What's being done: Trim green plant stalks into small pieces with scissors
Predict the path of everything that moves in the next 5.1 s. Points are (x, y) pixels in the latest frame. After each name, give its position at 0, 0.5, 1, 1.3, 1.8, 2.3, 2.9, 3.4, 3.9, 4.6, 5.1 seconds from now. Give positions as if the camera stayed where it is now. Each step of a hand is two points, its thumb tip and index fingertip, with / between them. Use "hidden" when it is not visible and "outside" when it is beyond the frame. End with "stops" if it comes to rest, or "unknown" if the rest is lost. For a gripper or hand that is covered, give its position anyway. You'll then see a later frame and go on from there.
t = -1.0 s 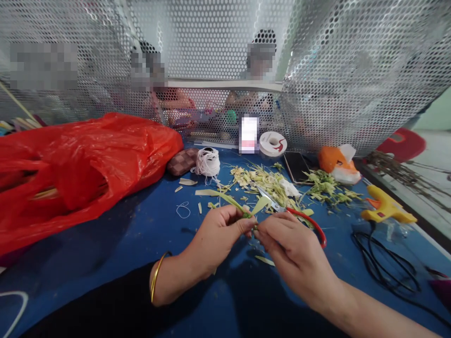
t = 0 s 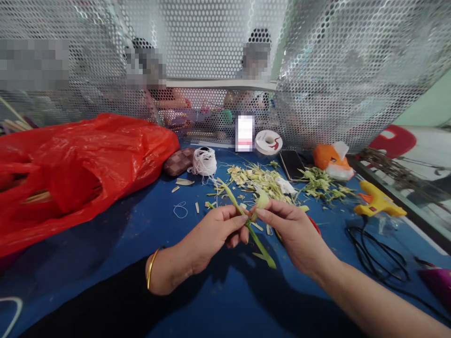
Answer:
woven green palm leaf strips: (248, 221) (251, 232) (254, 240) (257, 242) (260, 248) (250, 230) (248, 220) (250, 222) (249, 226) (249, 228) (251, 231)
left hand: (255, 213)/(250, 227) (259, 236)/(260, 248) (263, 252)/(274, 265) (267, 245)/(266, 262) (261, 265)/(270, 281) (256, 213)/(269, 240) (255, 220)/(254, 230) (258, 224)/(258, 232) (259, 227)/(253, 233) (262, 235)/(254, 238) (261, 230)/(254, 242)
right hand: (255, 210)/(254, 217) (253, 217)/(256, 229) (243, 232)/(242, 242) (249, 225)/(254, 234) (249, 232)/(250, 245) (288, 195)/(276, 199) (254, 236)/(266, 258) (255, 209)/(256, 221) (254, 215)/(255, 225) (256, 219)/(255, 231) (254, 212)/(273, 228)

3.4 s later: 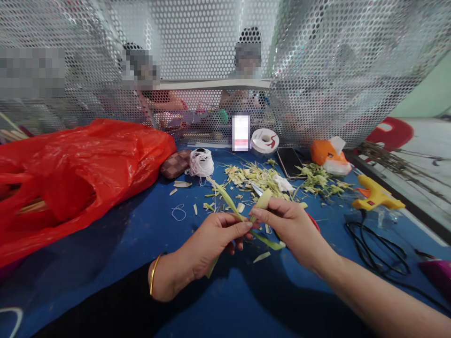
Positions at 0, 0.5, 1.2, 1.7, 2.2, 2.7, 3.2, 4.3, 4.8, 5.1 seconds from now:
woven green palm leaf strips: (247, 223) (246, 226) (246, 228) (248, 231) (247, 230) (251, 241) (252, 242) (239, 216) (237, 207) (242, 213)
left hand: (255, 224)/(256, 232) (256, 228)/(251, 234) (259, 235)/(252, 238) (258, 230)/(252, 242) (254, 230)/(251, 233) (264, 244)/(260, 254) (267, 250)/(260, 257) (249, 218)/(243, 218) (243, 209)/(243, 205) (249, 219)/(247, 213)
right hand: (251, 210)/(253, 221) (251, 215)/(252, 225) (253, 219)/(252, 231) (251, 212)/(271, 227) (253, 211)/(256, 222) (246, 226)/(244, 234) (247, 223)/(252, 236) (253, 226)/(263, 248) (256, 226)/(255, 232) (242, 229)/(245, 246)

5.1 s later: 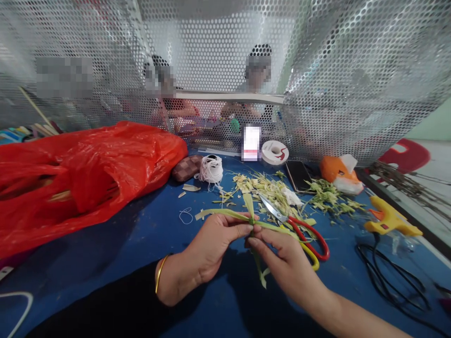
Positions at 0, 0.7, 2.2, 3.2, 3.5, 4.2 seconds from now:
woven green palm leaf strips: (252, 222) (252, 227) (245, 216) (250, 226) (260, 254) (243, 228)
left hand: (260, 228)/(258, 223) (265, 235)/(261, 227) (247, 207)/(252, 214) (257, 222)/(255, 225) (269, 270)/(270, 284) (251, 224)/(251, 223)
right hand: (251, 238)/(252, 256) (252, 247)/(267, 265) (241, 256)/(257, 273) (255, 243)/(262, 259) (254, 239)/(258, 241) (246, 281)/(239, 273)

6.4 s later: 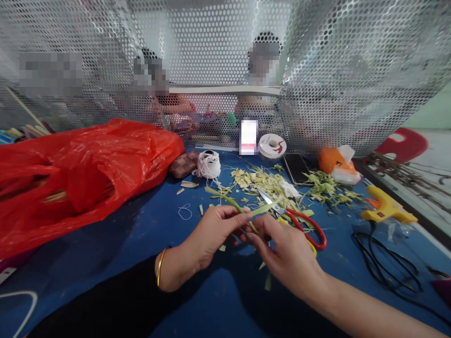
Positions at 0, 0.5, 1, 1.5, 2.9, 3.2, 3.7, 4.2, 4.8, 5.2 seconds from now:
woven green palm leaf strips: (247, 217) (264, 264) (239, 221) (233, 216) (248, 224) (245, 223) (248, 225) (252, 230) (248, 219) (247, 220)
left hand: (254, 215)/(253, 219) (275, 275)/(275, 286) (248, 213)/(248, 220) (238, 206)/(243, 211) (258, 221)/(254, 221) (249, 225)/(247, 220) (248, 228)/(247, 220) (260, 227)/(261, 229) (258, 226)/(254, 217) (253, 222)/(248, 218)
right hand: (252, 233)/(254, 237) (249, 238)/(252, 244) (249, 262)/(239, 257) (236, 269)/(236, 250) (254, 220)/(260, 231) (249, 222)/(262, 231) (262, 235)/(247, 236) (257, 227)/(264, 236) (255, 222)/(261, 233) (273, 229)/(259, 227)

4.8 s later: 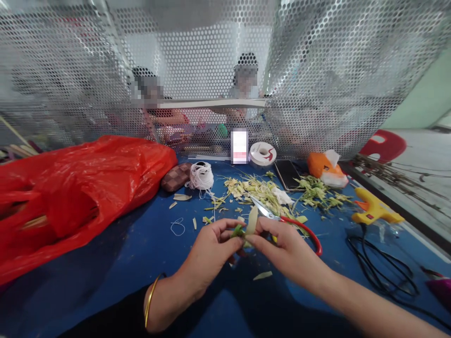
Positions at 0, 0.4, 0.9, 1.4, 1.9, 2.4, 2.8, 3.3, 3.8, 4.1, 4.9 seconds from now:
woven green palm leaf strips: (242, 232) (239, 234) (241, 236) (238, 237) (241, 238) (243, 238) (246, 241) (240, 233) (244, 238) (243, 236) (244, 240)
left hand: (251, 240)/(248, 229) (245, 236)/(241, 231) (244, 239)/(243, 235) (245, 241)/(244, 236) (246, 241)/(248, 237) (245, 242)/(246, 235) (248, 247)/(250, 240) (244, 237)/(244, 238) (248, 245)/(249, 246) (248, 242)/(249, 242) (251, 249)/(249, 254)
right hand: (249, 235)/(255, 247) (265, 242)/(251, 242) (255, 239)/(248, 239) (257, 241)/(245, 240) (252, 227)/(253, 241) (258, 242)/(272, 256) (257, 248)/(268, 260) (249, 240)/(252, 243) (253, 241)/(265, 255) (251, 240)/(265, 256) (252, 240)/(261, 255)

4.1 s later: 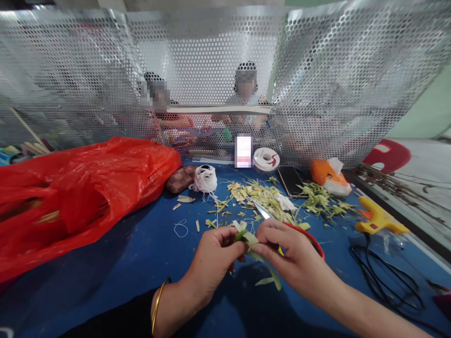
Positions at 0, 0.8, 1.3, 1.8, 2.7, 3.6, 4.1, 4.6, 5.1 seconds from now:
woven green palm leaf strips: (247, 239) (247, 243) (246, 240) (244, 235) (248, 242) (255, 247) (259, 248) (256, 250) (257, 260)
left hand: (251, 245)/(252, 246) (254, 252)/(252, 257) (249, 249)/(250, 251) (248, 239)/(247, 239) (257, 250)/(255, 250) (264, 251)/(264, 255) (262, 245)/(263, 255) (256, 240)/(264, 265) (261, 245)/(261, 276)
right hand: (255, 243)/(269, 259) (255, 244)/(264, 259) (256, 241)/(261, 253) (261, 239)/(258, 234) (261, 239)/(258, 248) (259, 223)/(265, 241) (261, 216)/(264, 231) (260, 219)/(264, 236) (259, 226)/(264, 241)

